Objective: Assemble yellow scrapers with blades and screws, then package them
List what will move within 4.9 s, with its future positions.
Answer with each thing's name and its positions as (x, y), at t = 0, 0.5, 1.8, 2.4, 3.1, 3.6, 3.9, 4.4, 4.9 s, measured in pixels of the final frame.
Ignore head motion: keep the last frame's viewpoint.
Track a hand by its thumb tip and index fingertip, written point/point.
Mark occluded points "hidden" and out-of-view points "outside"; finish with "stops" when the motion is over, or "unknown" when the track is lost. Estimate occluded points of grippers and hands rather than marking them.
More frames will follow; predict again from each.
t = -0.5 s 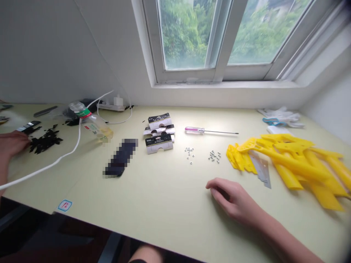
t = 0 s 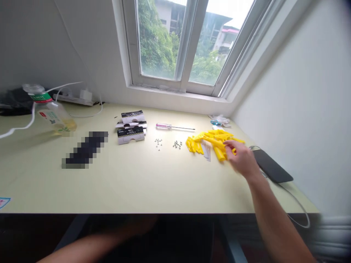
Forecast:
yellow scraper handle: (217, 150) hidden (153, 156) (151, 149) (154, 151) (154, 153) (154, 150) (155, 154) (153, 157)
gray metal scraper blade: hidden hidden hidden hidden hidden (205, 149) (206, 150) (205, 150) (194, 146)

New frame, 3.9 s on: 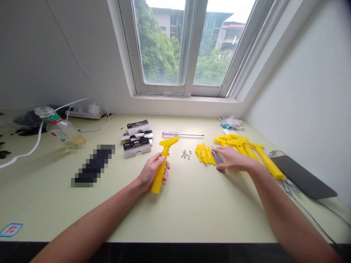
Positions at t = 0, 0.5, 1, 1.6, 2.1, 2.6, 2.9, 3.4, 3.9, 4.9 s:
yellow scraper handle: (161, 167) (162, 170) (161, 175) (166, 192) (166, 195) (166, 193) (166, 196) (164, 200) stops
gray metal scraper blade: (219, 160) (218, 161) (206, 160) (188, 165) (188, 165) (189, 166) (188, 166) (186, 169) (187, 168) (184, 167)
left hand: (166, 157)/(168, 159) (167, 159)/(168, 160) (170, 165)/(169, 162) (184, 189)/(184, 175) (185, 192)/(185, 180) (186, 191)/(185, 178) (186, 191)/(183, 181) (184, 181)/(178, 183) (183, 182)/(179, 183) (181, 180)/(175, 183)
right hand: (217, 167)/(211, 152) (216, 155)/(209, 145) (199, 151)/(197, 141) (183, 159)/(181, 143) (184, 160)/(180, 145) (184, 160)/(182, 147) (183, 161)/(180, 150) (181, 163)/(179, 153) (184, 166)/(179, 156) (182, 165)/(178, 155)

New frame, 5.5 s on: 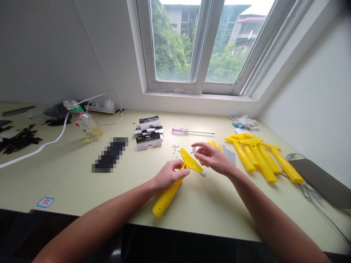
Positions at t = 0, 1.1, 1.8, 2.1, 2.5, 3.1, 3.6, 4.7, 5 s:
yellow scraper handle: (173, 188) (168, 177) (168, 174) (169, 174) (168, 172) (168, 164) (167, 165) (172, 168) (168, 168)
gray metal scraper blade: (203, 173) (200, 167) (201, 167) (200, 169) (200, 167) (204, 173) (201, 170) (202, 179) (201, 182)
left hand: (191, 171)/(185, 173) (185, 161)/(178, 164) (184, 157)/(177, 160) (184, 157)/(177, 160) (182, 155)/(176, 159) (180, 149)/(175, 152) (178, 150)/(174, 154) (182, 152)/(179, 154) (177, 151)/(175, 154)
right hand: (195, 155)/(191, 149) (207, 169)/(206, 171) (207, 168)/(203, 166) (207, 170)/(202, 167) (206, 171)/(202, 168) (205, 172)/(200, 167) (207, 173)/(203, 167) (208, 180)/(203, 176) (206, 190)/(202, 188)

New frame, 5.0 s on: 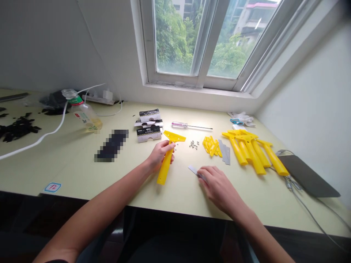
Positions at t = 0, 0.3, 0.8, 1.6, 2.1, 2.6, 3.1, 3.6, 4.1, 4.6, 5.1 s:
yellow scraper handle: (167, 159) (165, 162) (167, 160) (169, 168) (167, 173) (162, 173) stops
gray metal scraper blade: (196, 173) (193, 203) (203, 168) (189, 147) (187, 152) (183, 151) stops
small yellow clamp plate: hidden hidden hidden hidden hidden hidden (216, 150) (219, 154) (200, 145) (197, 149) (197, 148)
left hand: (176, 145)/(174, 147) (175, 147)/(172, 149) (181, 146)/(176, 148) (187, 157)/(184, 157) (186, 153)/(185, 156) (184, 148)/(179, 155) stops
right hand: (201, 180)/(197, 178) (208, 225)/(193, 206) (209, 176)/(205, 165) (189, 150)/(186, 143) (187, 155)/(184, 155) (204, 143)/(200, 139) (215, 151)/(211, 144) (215, 153)/(216, 152) (199, 142)/(192, 147) (195, 146)/(191, 141) (194, 146)/(192, 141)

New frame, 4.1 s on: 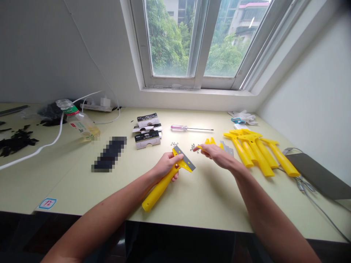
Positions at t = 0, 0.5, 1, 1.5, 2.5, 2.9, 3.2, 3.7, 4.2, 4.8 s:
gray metal scraper blade: (185, 158) (185, 158) (185, 159) (185, 156) (184, 152) (185, 154) (182, 153) (180, 152) (188, 161) (193, 165)
small yellow clamp plate: (201, 148) (199, 153) (198, 152) (186, 161) (184, 159) (184, 161) (180, 156) (178, 155) (185, 165) (188, 167)
left hand: (186, 154)/(182, 161) (185, 154)/(182, 161) (184, 153)/(182, 161) (179, 147)/(183, 159) (182, 152)/(181, 161) (187, 159)/(185, 162) (182, 154)/(180, 157) (181, 153)/(177, 156) (189, 160)/(187, 161) (191, 165)/(189, 170)
right hand: (200, 145)/(194, 152) (196, 150)/(192, 145) (195, 150)/(193, 145) (182, 154)/(182, 155) (182, 154)/(184, 153) (184, 156)/(186, 160) (188, 144)/(185, 146) (181, 142)/(179, 146) (184, 157)/(184, 160) (182, 160)/(179, 154)

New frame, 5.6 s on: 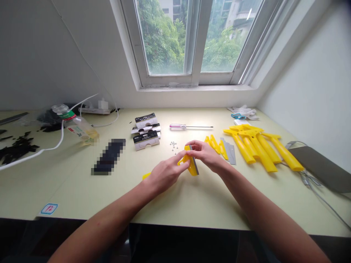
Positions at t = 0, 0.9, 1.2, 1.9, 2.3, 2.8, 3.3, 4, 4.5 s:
yellow scraper handle: (167, 169) (161, 166) (163, 170) (165, 174) (165, 175) (164, 176) (162, 177) (163, 171) (163, 174)
gray metal scraper blade: (195, 161) (171, 135) (176, 139) (181, 144) (182, 145) (181, 145) (178, 145) (174, 140) (173, 142)
pink-handled screwdriver: (189, 126) (189, 126) (189, 126) (189, 126) (189, 126) (189, 126) (189, 126) (189, 126) (254, 130)
small silver screw: hidden hidden (195, 149) hidden hidden hidden hidden (180, 147) (179, 149)
left hand: (181, 168)/(192, 165) (173, 145)/(172, 143) (177, 149)/(177, 147) (184, 155)/(184, 153) (183, 159)/(184, 153) (185, 160)/(185, 156) (183, 158)/(184, 156) (179, 153)/(176, 151) (180, 153)/(177, 151)
right hand: (186, 153)/(185, 148) (200, 151)/(199, 153) (198, 150)/(197, 153) (190, 153)/(192, 156) (189, 153)/(189, 148) (186, 154)/(185, 150) (183, 153)/(182, 149) (180, 126)/(179, 124) (246, 124)/(264, 121)

